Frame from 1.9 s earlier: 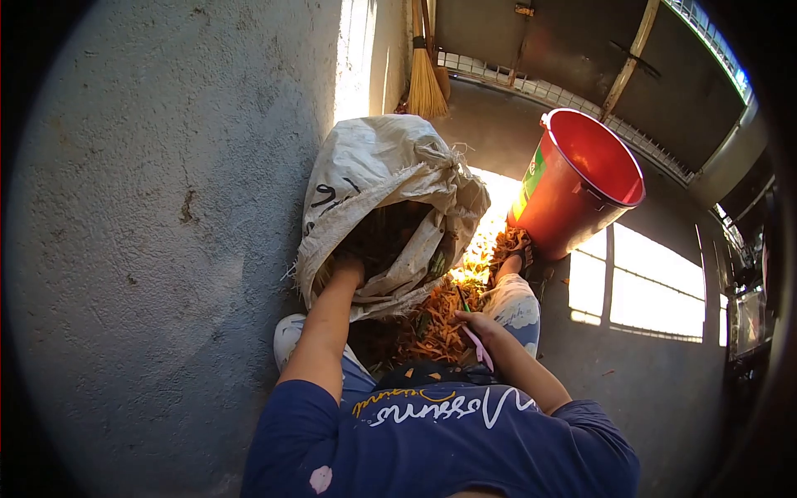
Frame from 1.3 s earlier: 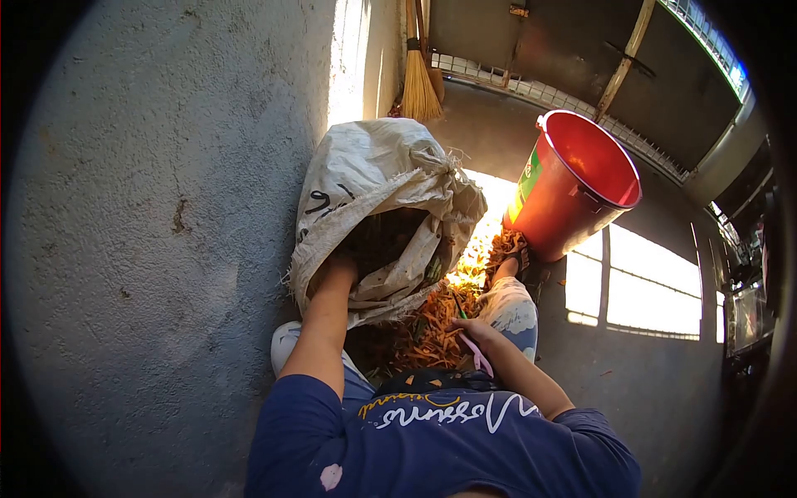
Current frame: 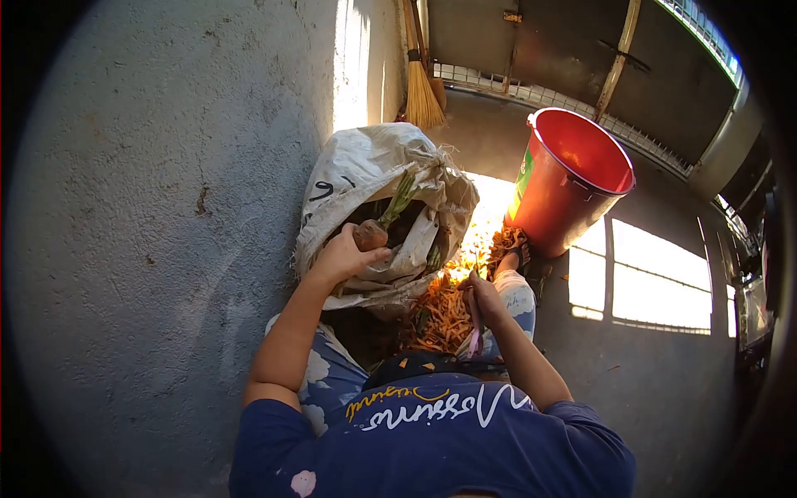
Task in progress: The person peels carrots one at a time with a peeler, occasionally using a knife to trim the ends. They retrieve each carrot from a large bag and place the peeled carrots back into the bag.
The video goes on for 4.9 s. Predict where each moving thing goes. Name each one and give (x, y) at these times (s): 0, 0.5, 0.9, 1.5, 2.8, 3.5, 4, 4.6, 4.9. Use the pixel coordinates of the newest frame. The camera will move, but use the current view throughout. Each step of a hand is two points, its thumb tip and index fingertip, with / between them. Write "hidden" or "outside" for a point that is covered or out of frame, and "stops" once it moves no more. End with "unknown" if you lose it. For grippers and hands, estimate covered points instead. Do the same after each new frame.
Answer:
large thick carrot: (370, 235) (388, 305) (391, 308) (384, 329) (390, 307) (383, 303) (408, 296) (400, 323) (408, 317)
pink Y-shaped peeler: (476, 322) (460, 359) (466, 362) (458, 360) (471, 350) (453, 304) (417, 312) (438, 278) (415, 319)
green-handled knife: (474, 274) hidden hidden hidden (416, 307) (474, 243) (433, 236) (463, 215) (420, 241)
left hand: (381, 262)/(357, 236) (407, 322)/(392, 296) (407, 326)/(392, 303) (384, 355)/(396, 332) (392, 332)/(384, 305) (375, 291)/(390, 291) (390, 297)/(416, 299) (385, 310)/(411, 312) (390, 304)/(415, 306)
right hand: (472, 273)/(461, 290) (406, 319)/(407, 324) (408, 322)/(416, 325) (402, 324)/(410, 334) (411, 313)/(417, 317) (454, 258)/(455, 259) (421, 251)/(431, 238) (451, 230)/(463, 227) (412, 261)/(423, 251)

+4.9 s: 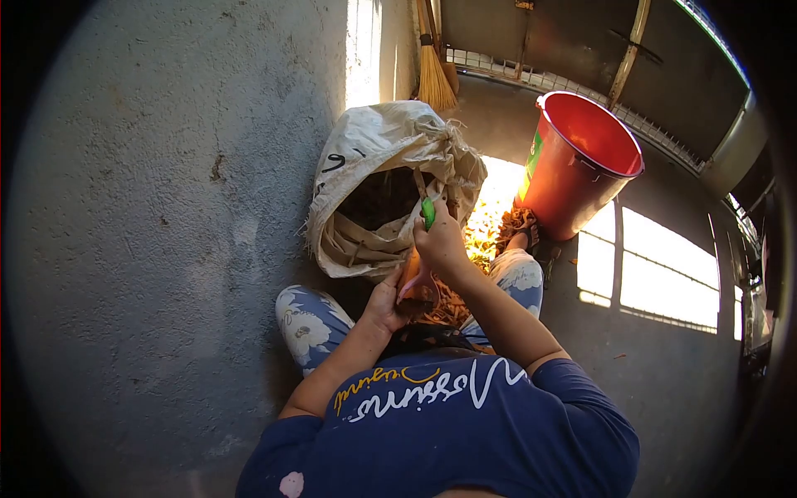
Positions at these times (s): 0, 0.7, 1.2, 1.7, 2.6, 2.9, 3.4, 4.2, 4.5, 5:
large thick carrot: (413, 279) (403, 276) (421, 298) (410, 278) (418, 296) (407, 280) (419, 295) (416, 294) (407, 279) (411, 277)
pink Y-shaped peeler: (420, 279) (426, 272) (455, 235) (423, 282) (454, 237) (429, 275) (457, 235) (439, 251) (446, 249) (423, 278)
green-handled knife: (426, 202) (440, 199) (474, 176) (422, 210) (471, 177) (443, 200) (475, 178) (453, 184) (469, 184) (425, 203)
left hand: (396, 265)/(420, 268) (394, 267)/(415, 268) (406, 285)/(427, 299) (400, 268)/(422, 272) (402, 281)/(424, 293) (393, 268)/(419, 272) (402, 285)/(425, 291) (405, 279)/(427, 284) (397, 273)/(419, 274) (402, 272)/(424, 272)
right hand: (418, 220)/(429, 212) (431, 213)/(442, 204) (467, 191)/(478, 189) (419, 227)/(430, 218) (463, 197)/(473, 193) (433, 216)/(442, 210) (469, 194)/(480, 191) (446, 201)/(458, 197) (459, 195)/(468, 194) (421, 222)/(432, 215)

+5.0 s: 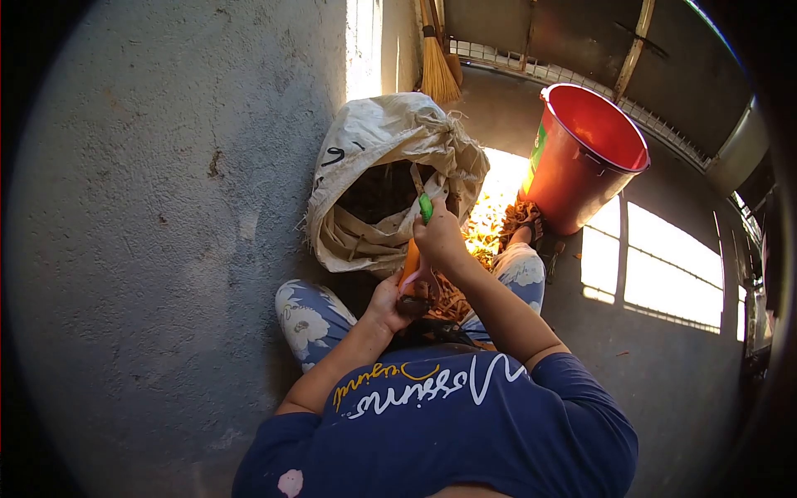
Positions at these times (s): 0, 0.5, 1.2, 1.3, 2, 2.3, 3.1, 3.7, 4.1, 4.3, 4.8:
large thick carrot: (410, 273) (403, 276) (416, 295) (416, 290) (406, 270) (410, 282) (391, 277) (412, 294) (399, 268) (399, 267) (403, 281)
pink Y-shaped peeler: (421, 274) (440, 251) (451, 234) (463, 226) (419, 274) (453, 221) (421, 242) (439, 226) (413, 270) (408, 278) (425, 249)
green-handled knife: (423, 198) (460, 182) (470, 171) (489, 169) (417, 196) (474, 158) (434, 170) (447, 161) (417, 191) (410, 201) (435, 178)
left hand: (401, 268)/(422, 268) (392, 268)/(416, 274) (402, 283)/(425, 290) (402, 282)/(425, 289) (399, 263)/(421, 265) (397, 272)/(420, 281) (382, 267)/(405, 269) (399, 282)/(422, 292) (392, 266)/(412, 265) (394, 265)/(415, 264) (393, 271)/(415, 274)
right hand: (419, 217)/(430, 210) (449, 194)/(460, 193) (464, 187)/(476, 185) (480, 184)/(492, 184) (416, 213)/(427, 206) (464, 173)/(475, 173) (424, 184)/(437, 184) (444, 178)/(455, 177) (408, 207)/(422, 202) (401, 217)/(413, 212) (429, 192)/(440, 190)

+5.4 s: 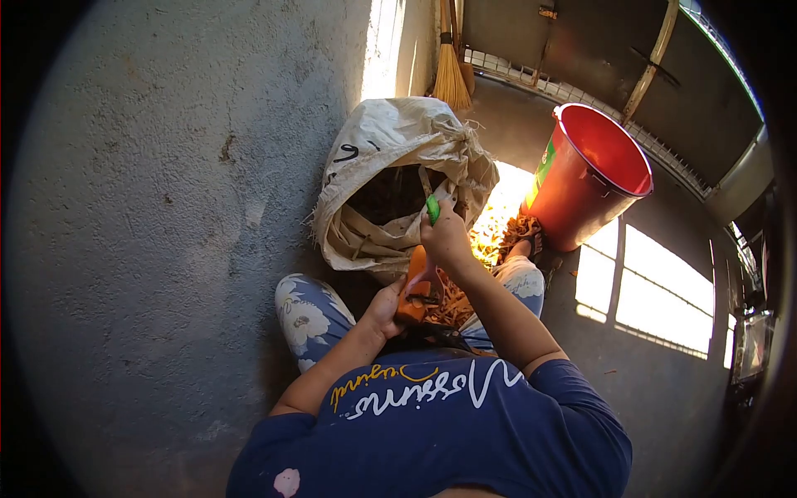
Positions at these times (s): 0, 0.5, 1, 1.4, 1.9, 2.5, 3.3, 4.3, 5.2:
large thick carrot: (415, 285) (407, 286) (413, 295) (407, 284) (407, 292) (418, 273) (532, 183) hidden hidden
pink Y-shaped peeler: (426, 275) (428, 276) (440, 243) (432, 266) (474, 228) (466, 316) (552, 240) (506, 289) (466, 304)
green-handled knife: (431, 199) (443, 196) (459, 176) (451, 191) (506, 174) (455, 249) (540, 240) (495, 241) (436, 248)
left hand: (401, 271)/(425, 278) (397, 274)/(420, 281) (401, 276)/(425, 285) (394, 272)/(420, 281) (398, 280)/(422, 289) (411, 295)/(399, 260) (385, 285)/(378, 269) (441, 165)/(435, 151) (385, 266)/(382, 252)
right hand: (426, 216)/(438, 213) (430, 212)/(441, 208) (449, 189)/(462, 186) (439, 204)/(447, 201) (495, 185)/(503, 187) (433, 269)/(432, 265) (568, 190)/(561, 196) (490, 249)/(474, 253) (434, 245)/(434, 271)

